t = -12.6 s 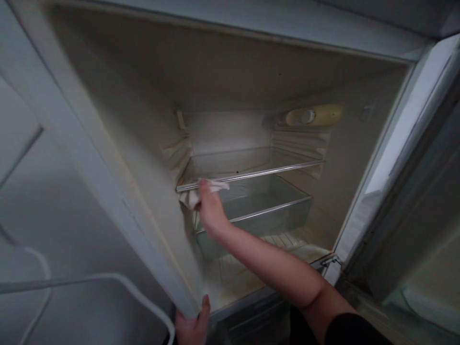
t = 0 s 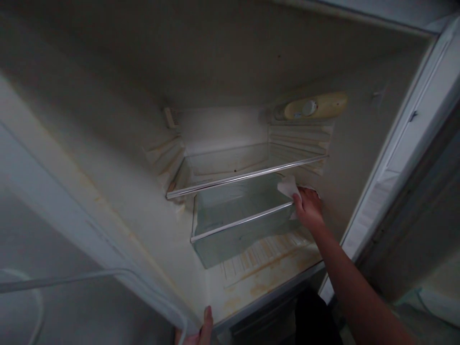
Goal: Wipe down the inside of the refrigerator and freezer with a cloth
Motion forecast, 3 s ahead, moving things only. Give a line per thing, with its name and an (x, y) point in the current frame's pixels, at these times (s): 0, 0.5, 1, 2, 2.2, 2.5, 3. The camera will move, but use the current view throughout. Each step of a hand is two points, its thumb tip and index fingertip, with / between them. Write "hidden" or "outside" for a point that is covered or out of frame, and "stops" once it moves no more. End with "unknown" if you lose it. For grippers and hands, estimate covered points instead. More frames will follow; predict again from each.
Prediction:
white cleaning cloth: (290, 190) (290, 190) (291, 190) (282, 206) (282, 207) (283, 207) (284, 211)
right hand: (295, 195)/(293, 191) (296, 196)/(293, 191) (296, 196)/(292, 192) (289, 219)/(286, 202) (288, 220)/(287, 202) (287, 221)/(289, 203) (287, 225)/(291, 207)

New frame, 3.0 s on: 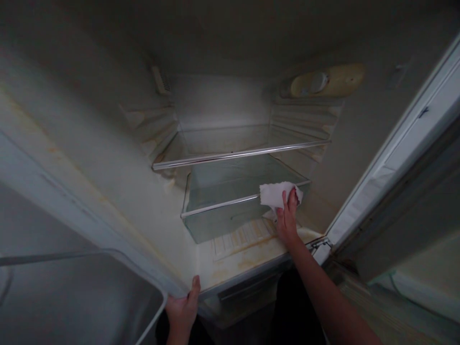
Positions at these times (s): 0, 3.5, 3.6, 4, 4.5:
white cleaning cloth: (277, 196) (222, 261) (232, 258) (249, 235) (255, 234)
clear plastic crisper drawer: (241, 208) (241, 208) (241, 208) (241, 208) (250, 209)
right hand: (279, 208)/(285, 191) (204, 285)/(204, 263) (222, 275)/(218, 257) (250, 231)/(242, 234) (258, 219)/(259, 217)

